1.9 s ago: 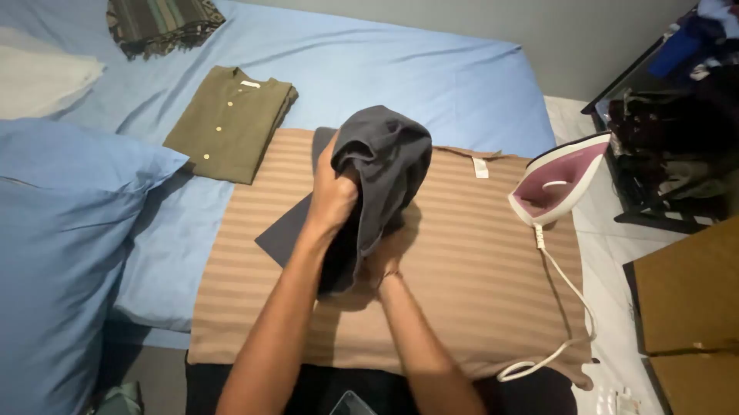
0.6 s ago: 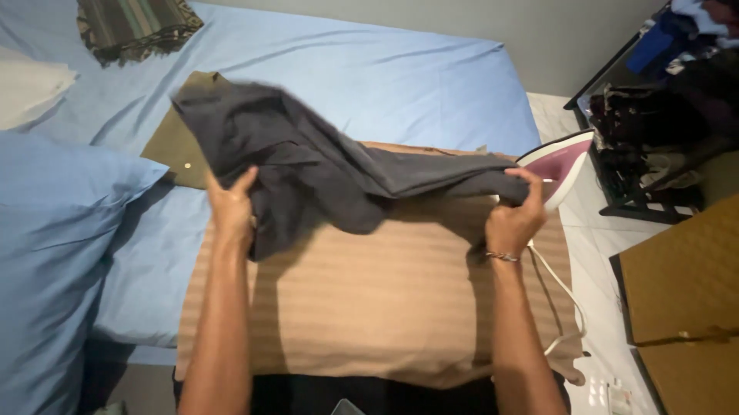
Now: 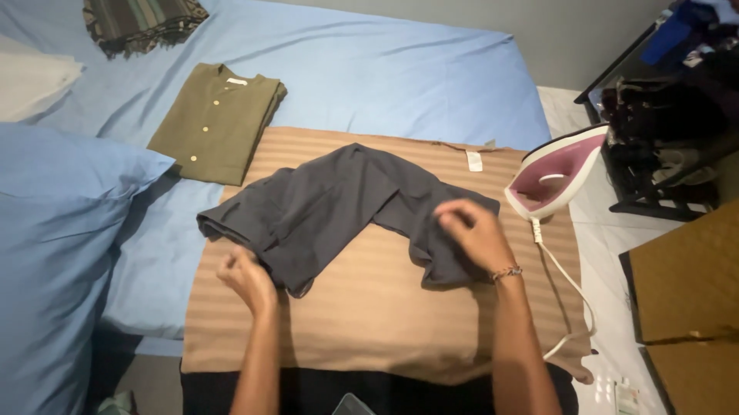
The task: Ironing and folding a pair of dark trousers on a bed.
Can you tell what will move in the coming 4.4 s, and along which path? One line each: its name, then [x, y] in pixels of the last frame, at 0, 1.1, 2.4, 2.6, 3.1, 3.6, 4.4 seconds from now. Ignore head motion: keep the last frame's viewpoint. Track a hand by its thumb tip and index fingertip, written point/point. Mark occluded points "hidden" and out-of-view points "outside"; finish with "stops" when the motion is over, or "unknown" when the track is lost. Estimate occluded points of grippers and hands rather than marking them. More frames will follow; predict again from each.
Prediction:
dark gray trousers: [341, 202] [303, 213] [266, 235] [265, 238] [278, 243] [277, 228] [274, 231]
left hand: [245, 247]/[226, 252] [241, 234]/[253, 237] [133, 220]/[158, 209] [108, 188]/[134, 171] [256, 287]/[258, 271] [244, 244]/[243, 247] [145, 244]/[163, 220]
right hand: [437, 230]/[435, 220] [472, 236]/[450, 232] [473, 245]/[483, 234] [472, 248]/[487, 235] [472, 250]/[497, 235] [465, 264]/[489, 241] [479, 253]/[498, 242]

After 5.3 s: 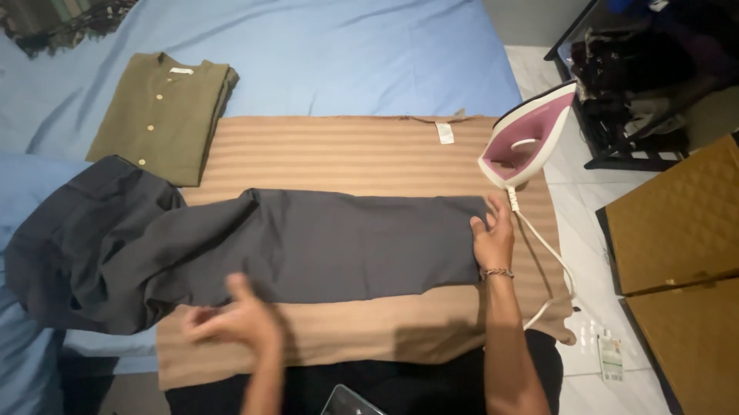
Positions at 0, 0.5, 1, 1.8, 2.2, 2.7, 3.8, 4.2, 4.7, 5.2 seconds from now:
dark gray trousers: [245, 248] [230, 244] [263, 245] [316, 243] [308, 241] [332, 183] [325, 165] [335, 218] [335, 226] [338, 227]
left hand: [239, 276]/[197, 304] [376, 230]/[370, 231] [427, 188]/[441, 173] [284, 309]/[268, 307] [226, 281]/[238, 274] [188, 184]/[203, 164] [82, 150]/[121, 117] [165, 239]/[194, 217] [193, 255]/[198, 237] [198, 234]/[154, 230]
right hand: [472, 220]/[490, 197] [436, 221]/[432, 207] [439, 236]/[457, 220] [475, 231]/[499, 229] [426, 242]/[430, 222] [479, 188]/[552, 156] [515, 184]/[495, 169] [474, 241]/[469, 238] [485, 245]/[478, 240] [490, 254]/[503, 237]

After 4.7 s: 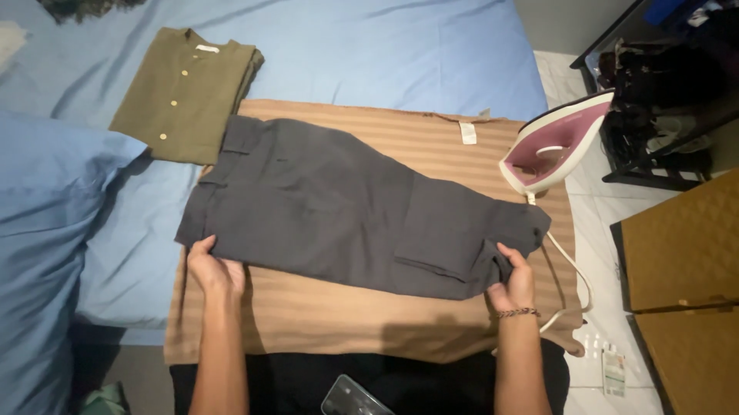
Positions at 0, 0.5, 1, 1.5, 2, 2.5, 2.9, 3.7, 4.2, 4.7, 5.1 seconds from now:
dark gray trousers: [352, 216] [353, 217] [334, 207] [338, 196] [344, 208] [344, 205] [335, 194] [335, 197] [357, 205] [353, 202] [341, 200]
left hand: [209, 234]/[214, 217] [217, 214]/[175, 206] [290, 184]/[276, 157] [242, 160]/[206, 162] [236, 194]/[193, 197] [241, 243]/[201, 262] [237, 236]/[243, 244] [220, 218]/[179, 223] [245, 148]/[230, 168] [231, 144]/[223, 163] [229, 135]/[214, 143]
right hand: [502, 246]/[495, 241] [506, 256]/[520, 240] [334, 208]/[339, 182] [329, 228]/[337, 196] [352, 138]/[359, 129] [267, 121]/[287, 113] [276, 106]/[297, 120] [354, 174]/[362, 154] [396, 154]/[406, 168] [406, 152]/[416, 162] [344, 161]/[351, 140]

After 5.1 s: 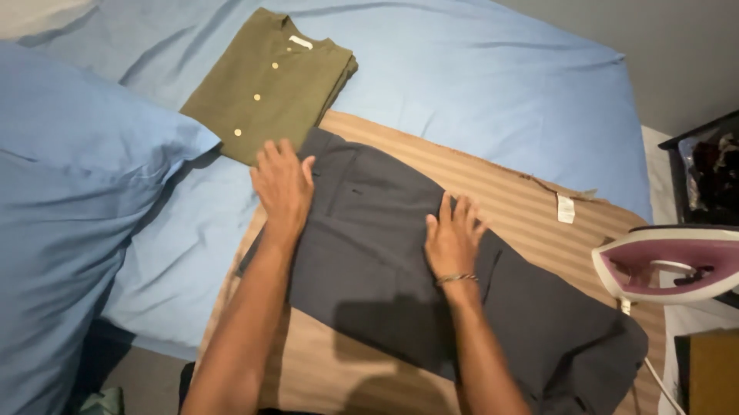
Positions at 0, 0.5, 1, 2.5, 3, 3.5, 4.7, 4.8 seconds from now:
dark gray trousers: [418, 263] [436, 268] [436, 270] [437, 272] stops
left hand: [312, 157]/[292, 160] [355, 188]/[345, 190] [362, 187]/[353, 192] [351, 200]/[346, 189] [355, 196]/[344, 193] [351, 194]/[349, 194] [353, 199]/[348, 188] [352, 199]/[348, 188]
right hand: [429, 217]/[443, 195] [360, 197]/[362, 188] [360, 200]/[368, 193] [365, 202]/[366, 195] [360, 208]/[364, 201] [357, 211]/[360, 206] [355, 205]/[364, 195] [358, 205]/[365, 195]

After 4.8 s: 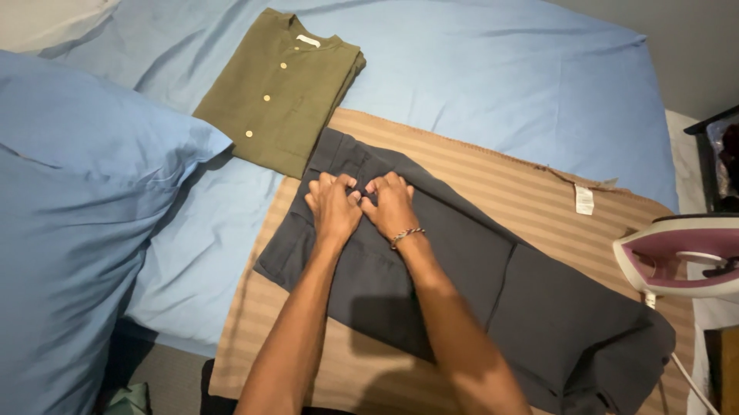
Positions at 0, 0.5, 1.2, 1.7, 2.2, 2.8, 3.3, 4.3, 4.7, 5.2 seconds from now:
dark gray trousers: [450, 269] [452, 269] [450, 267] [452, 266] [452, 269] [425, 259] [426, 260] [445, 278] [451, 279] [472, 292]
left hand: [358, 194]/[353, 183] [364, 194]/[358, 194] [364, 192]/[356, 191] [361, 194]/[356, 190] [364, 186]/[354, 186] [357, 133]/[349, 120] [338, 168]/[334, 142] [392, 260]/[368, 226] [506, 328]/[502, 286] [549, 321]/[540, 316]
right hand: [364, 201]/[371, 191] [370, 189]/[372, 189] [365, 185]/[368, 186] [374, 183]/[372, 184] [395, 168]/[397, 156] [440, 169]/[438, 164] [427, 190]/[445, 170] [454, 313]/[480, 282] [514, 357]/[553, 323] [593, 357]/[598, 340]

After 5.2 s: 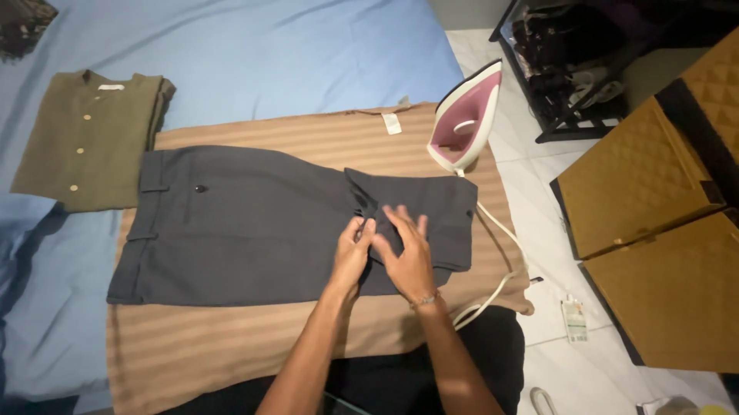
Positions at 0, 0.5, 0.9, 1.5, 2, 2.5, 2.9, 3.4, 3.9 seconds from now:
dark gray trousers: [294, 228] [302, 233] [303, 230] [312, 235] [309, 234] [308, 230] [301, 226] [301, 236] [296, 233]
left hand: [373, 224]/[377, 225] [285, 185]/[302, 191] [216, 209]/[195, 225] [274, 250]/[239, 245] [141, 151]/[120, 139] [271, 303]/[234, 287] [187, 208]/[179, 217] [204, 246]/[173, 223] [105, 257]/[57, 262]
right hand: [384, 229]/[388, 216] [488, 245]/[478, 213] [436, 251]/[449, 223] [467, 246]/[495, 219] [369, 262]/[383, 231] [280, 297]/[268, 287] [287, 262]/[291, 230] [220, 306]/[203, 282] [186, 248]/[169, 235]

